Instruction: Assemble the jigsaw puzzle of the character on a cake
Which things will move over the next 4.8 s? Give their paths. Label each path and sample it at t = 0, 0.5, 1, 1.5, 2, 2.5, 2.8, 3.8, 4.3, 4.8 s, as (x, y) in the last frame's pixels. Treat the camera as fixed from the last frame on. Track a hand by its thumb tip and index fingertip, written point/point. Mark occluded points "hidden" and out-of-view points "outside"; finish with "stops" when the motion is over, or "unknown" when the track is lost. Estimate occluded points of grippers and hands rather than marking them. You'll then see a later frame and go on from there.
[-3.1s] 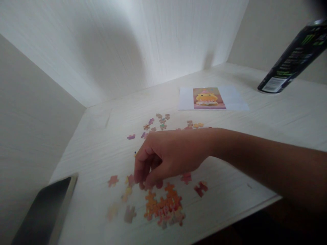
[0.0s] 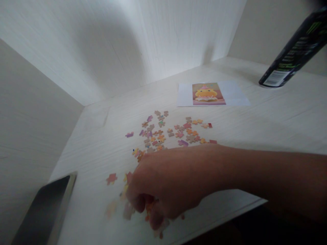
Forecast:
smartphone in a light case: (47, 211) (47, 211) (47, 211) (43, 204) (38, 204) (47, 202) (47, 204) (44, 201) hidden hidden
right hand: (161, 222)/(160, 214) (125, 166)/(133, 167) (136, 124)/(138, 129) (157, 98)/(154, 103) (169, 91)/(165, 95) (167, 93)/(164, 96) (167, 93)/(164, 96) (167, 95)/(165, 98) (159, 116)/(158, 114) (167, 140)/(157, 127)

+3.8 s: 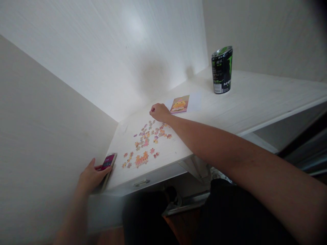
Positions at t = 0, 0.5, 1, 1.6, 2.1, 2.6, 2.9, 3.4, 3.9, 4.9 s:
smartphone in a light case: (105, 167) hidden hidden (101, 150) (105, 133) (110, 133) (115, 131) (115, 127) (118, 127) (113, 146)
right hand: (151, 112)/(152, 113) (146, 124)/(148, 123) (150, 137)/(148, 130) (146, 130)/(149, 127) (148, 121)/(148, 117) (149, 121)/(150, 117) (150, 121)/(150, 118) (149, 121)/(150, 118) (149, 121)/(150, 118) (150, 121)/(150, 120)

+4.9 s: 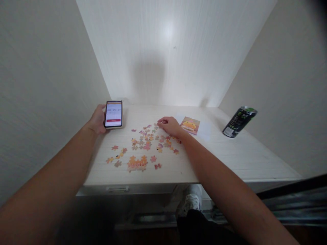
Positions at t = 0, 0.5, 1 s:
smartphone in a light case: (99, 127) (88, 138) (85, 146)

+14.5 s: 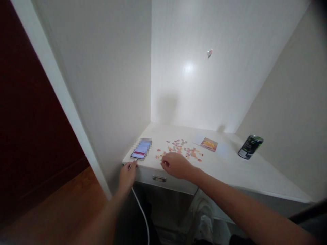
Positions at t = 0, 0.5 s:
white charging cable: (142, 210) (142, 201)
right hand: (163, 164)/(165, 166) (147, 139)/(146, 139)

